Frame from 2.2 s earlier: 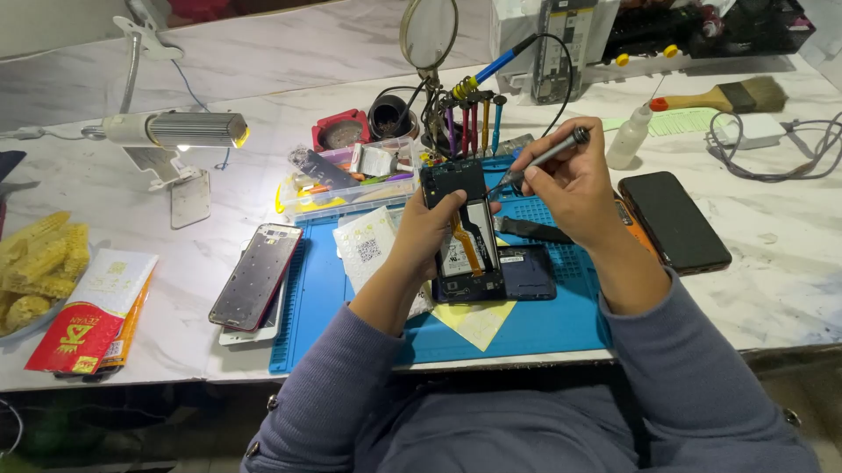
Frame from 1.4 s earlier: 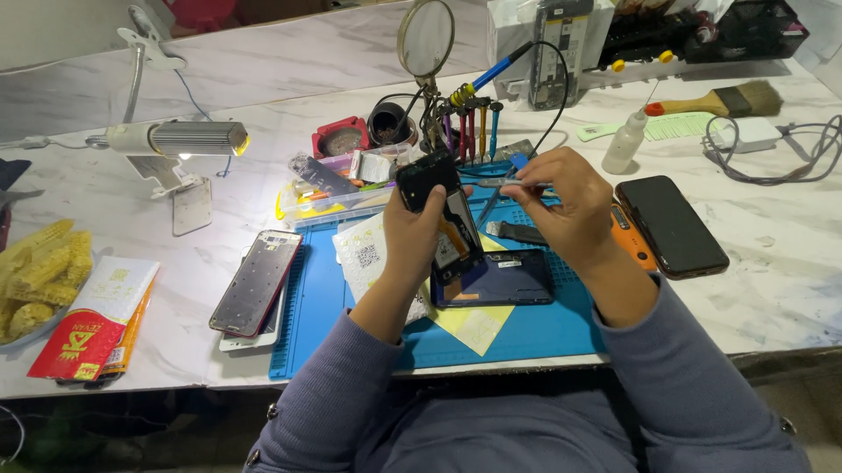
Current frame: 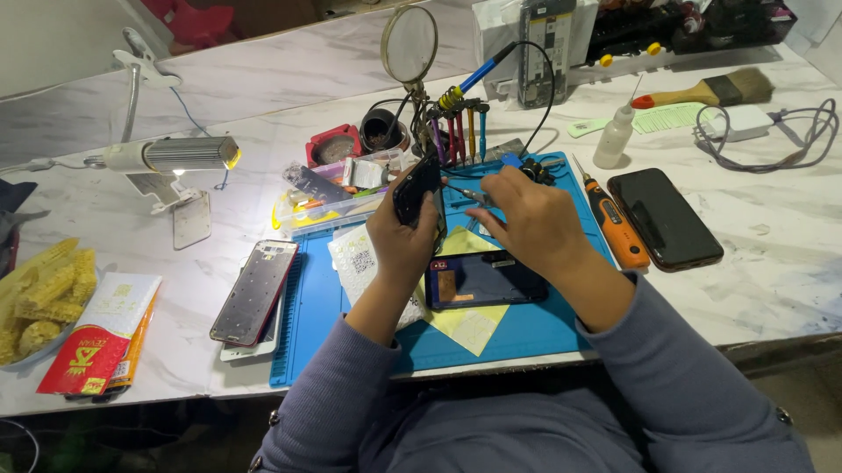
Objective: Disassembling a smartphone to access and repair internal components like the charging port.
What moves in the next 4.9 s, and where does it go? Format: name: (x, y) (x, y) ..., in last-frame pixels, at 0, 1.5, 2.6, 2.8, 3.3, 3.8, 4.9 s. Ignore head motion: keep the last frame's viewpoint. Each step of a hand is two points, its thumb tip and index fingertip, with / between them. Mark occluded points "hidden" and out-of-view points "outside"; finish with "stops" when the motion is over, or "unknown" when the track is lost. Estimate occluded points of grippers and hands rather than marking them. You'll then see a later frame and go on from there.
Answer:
opened black smartphone with exposed battery: (422, 202) (423, 201) (428, 200) (426, 200) (429, 201) (454, 239) (459, 247)
silver precision screwdriver: (476, 198) (478, 201) (483, 201) (482, 198) (483, 200) (513, 180) (503, 176)
left hand: (422, 197)/(419, 170) (429, 199)/(428, 169) (435, 201)/(434, 168) (433, 200)/(433, 169) (437, 200)/(434, 170) (467, 194)/(461, 200) (478, 206)/(467, 214)
right hand: (474, 203)/(486, 196) (475, 203)/(482, 198) (482, 200)/(486, 196) (478, 198)/(484, 195) (480, 204)/(486, 196) (488, 187)/(478, 184) (498, 184)/(480, 191)

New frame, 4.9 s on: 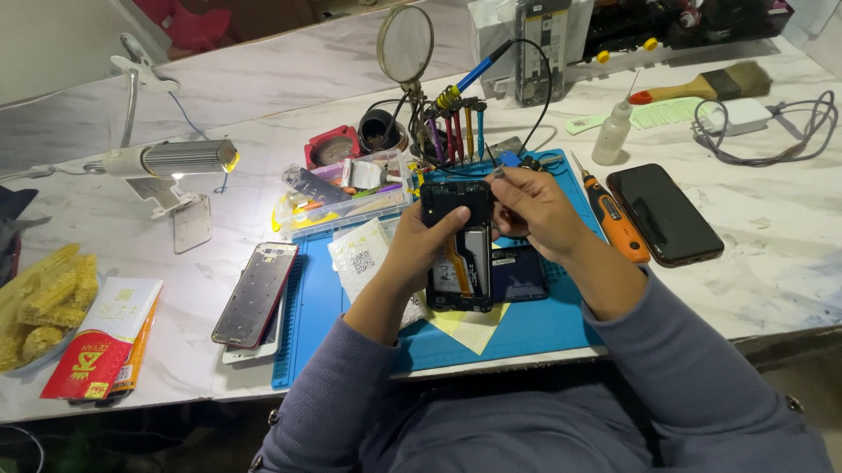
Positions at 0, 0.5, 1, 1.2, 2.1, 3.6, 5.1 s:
opened black smartphone with exposed battery: (458, 246) (465, 232) (466, 227) (465, 230) (474, 227) (424, 201) (435, 207)
silver precision screwdriver: (501, 175) (519, 166) (519, 164) (517, 167) (520, 162) (519, 266) hidden
left hand: (476, 205)/(466, 213) (463, 203)/(466, 210) (437, 195)/(468, 204) (429, 193)/(463, 205) (445, 200)/(470, 209) (401, 184)/(421, 186) (417, 185)/(436, 188)
right hand: (496, 182)/(478, 190) (494, 185)/(492, 185) (498, 178)/(494, 182) (496, 182)/(492, 186) (501, 173)/(496, 174) (519, 263)/(501, 263) (499, 246)/(492, 248)

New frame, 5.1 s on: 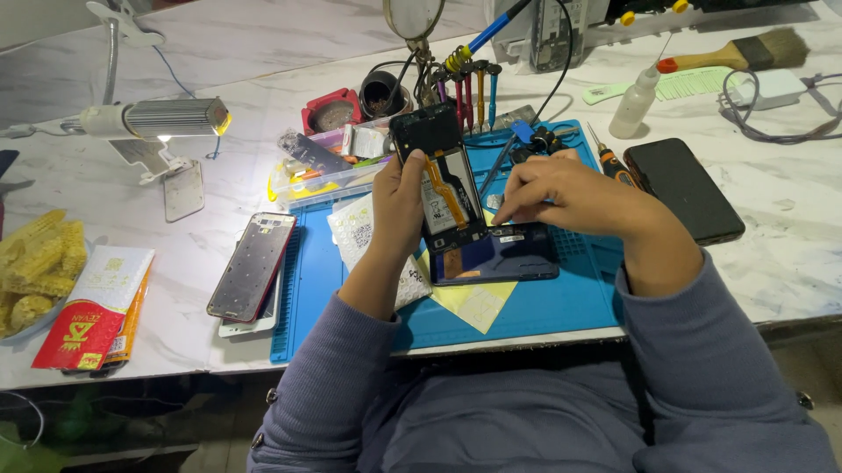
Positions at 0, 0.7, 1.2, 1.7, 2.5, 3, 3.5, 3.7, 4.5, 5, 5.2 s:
opened black smartphone with exposed battery: (441, 179) (468, 209) (469, 210) (470, 210) (470, 211) (469, 211) (470, 210) (471, 212) (468, 211) stops
silver precision screwdriver: hidden (524, 151) hidden hidden hidden hidden (526, 160) (528, 161) (533, 155) (505, 164) (511, 156)
left hand: (422, 153)/(442, 158) (455, 169)/(471, 180) (460, 171)/(476, 182) (462, 171)/(476, 181) (470, 174)/(476, 183) (469, 176)/(476, 184) (465, 176)/(472, 185) (473, 175)/(476, 187) (477, 173)/(478, 186) (473, 165)/(473, 178) (467, 166)/(471, 177)
right hand: (508, 222)/(500, 224) (510, 153)/(490, 161) (503, 160)/(488, 167) (504, 160)/(488, 167) (505, 159)/(489, 170) (509, 156)/(489, 166) (517, 154)/(494, 172) (519, 155)/(491, 172) (525, 152)/(497, 166) (518, 156)/(505, 161) (518, 153)/(506, 151)

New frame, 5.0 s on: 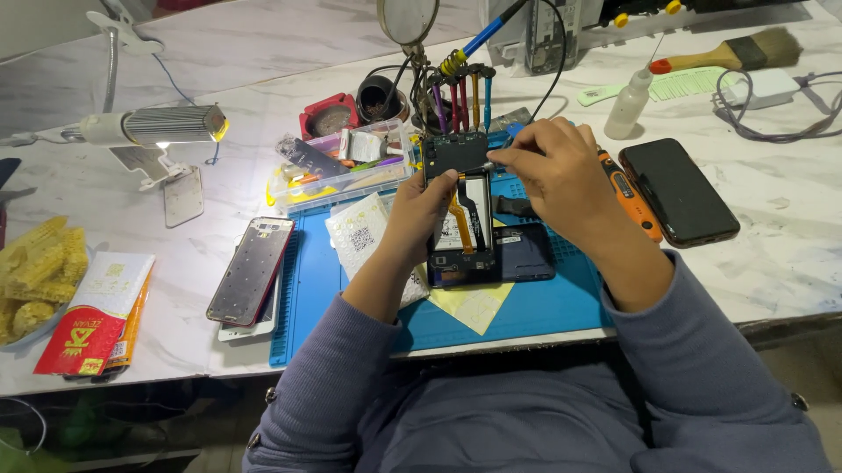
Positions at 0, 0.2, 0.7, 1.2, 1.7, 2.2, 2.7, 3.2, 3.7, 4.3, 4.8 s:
opened black smartphone with exposed battery: (459, 208) (461, 208) (459, 207) (456, 206) (475, 215) (482, 219) (481, 218) (486, 222) (484, 222) (477, 217) (444, 174)
silver precision screwdriver: (500, 164) (506, 156) (497, 158) (549, 139) (559, 122) (524, 165) (522, 166) (519, 162) (519, 167) (505, 174) (503, 185)
left hand: (467, 166)/(468, 178) (462, 167)/(467, 178) (451, 174)/(452, 189) (451, 171)/(450, 184) (462, 176)/(468, 192) (467, 180)/(479, 193) (465, 180)/(479, 192) (471, 185)/(484, 195) (467, 185)/(479, 194) (460, 180)/(472, 191) (434, 168)/(438, 185)
right hand: (513, 157)/(500, 162) (512, 153)/(501, 152) (507, 159)/(498, 155) (545, 128)/(559, 122) (551, 117)/(590, 90) (509, 169)/(541, 139) (509, 167)/(537, 139) (507, 167)/(538, 131) (501, 176)/(529, 137) (484, 182)/(504, 151) (489, 185)/(521, 199)

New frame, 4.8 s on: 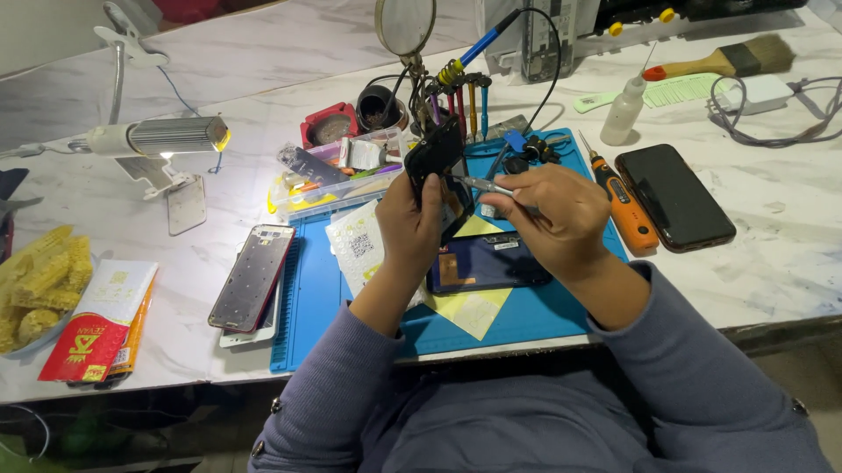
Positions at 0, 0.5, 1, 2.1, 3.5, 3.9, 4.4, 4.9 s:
opened black smartphone with exposed battery: (441, 181) (439, 178) (440, 177) (443, 179) (446, 177) (446, 182) (411, 179) (408, 178)
silver precision screwdriver: (497, 192) (495, 199) (493, 195) (487, 190) (493, 192) (493, 192) (495, 211) (497, 210)
left hand: (430, 176)/(435, 192) (433, 178)/(431, 175) (434, 180)/(431, 173) (439, 181)/(437, 178) (439, 182)/(440, 176) (437, 179)/(437, 178) (381, 154)/(398, 153) (380, 155)/(394, 151)
right hand: (483, 192)/(515, 206) (479, 192)/(487, 191) (483, 192)/(490, 188) (480, 190)/(488, 189) (479, 192)/(487, 186) (478, 197)/(482, 183) (504, 225)/(483, 196) (516, 227)/(488, 191)

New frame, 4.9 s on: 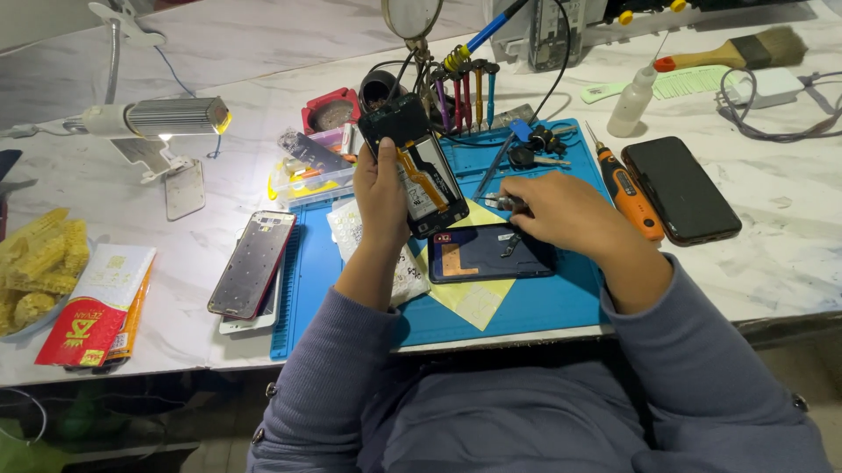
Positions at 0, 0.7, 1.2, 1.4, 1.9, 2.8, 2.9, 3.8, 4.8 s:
opened black smartphone with exposed battery: (414, 166) (412, 166) (412, 166) (412, 166) (414, 165) (420, 172) (421, 173) (427, 179) (427, 180)
silver precision screwdriver: (503, 201) (504, 221) (502, 224) (501, 220) (507, 223) (564, 152) (562, 148) (555, 147) (507, 197)
small black phone component: (510, 246) (510, 247) (506, 246) (487, 257) stops
left hand: (386, 141)/(400, 138) (382, 140)/(399, 139) (381, 141)/(398, 138) (382, 141)/(397, 138) (384, 140)/(399, 139) (395, 144)/(408, 139) (394, 145)/(409, 138) (405, 149)/(414, 140) (404, 148)/(413, 141)
right hand: (522, 219)/(494, 181) (531, 237)/(493, 202) (520, 242)/(497, 218) (513, 256)/(487, 203) (528, 262)/(494, 206) (553, 155)/(556, 142) (552, 151)/(554, 137) (552, 140)/(543, 150) (503, 227)/(489, 163)

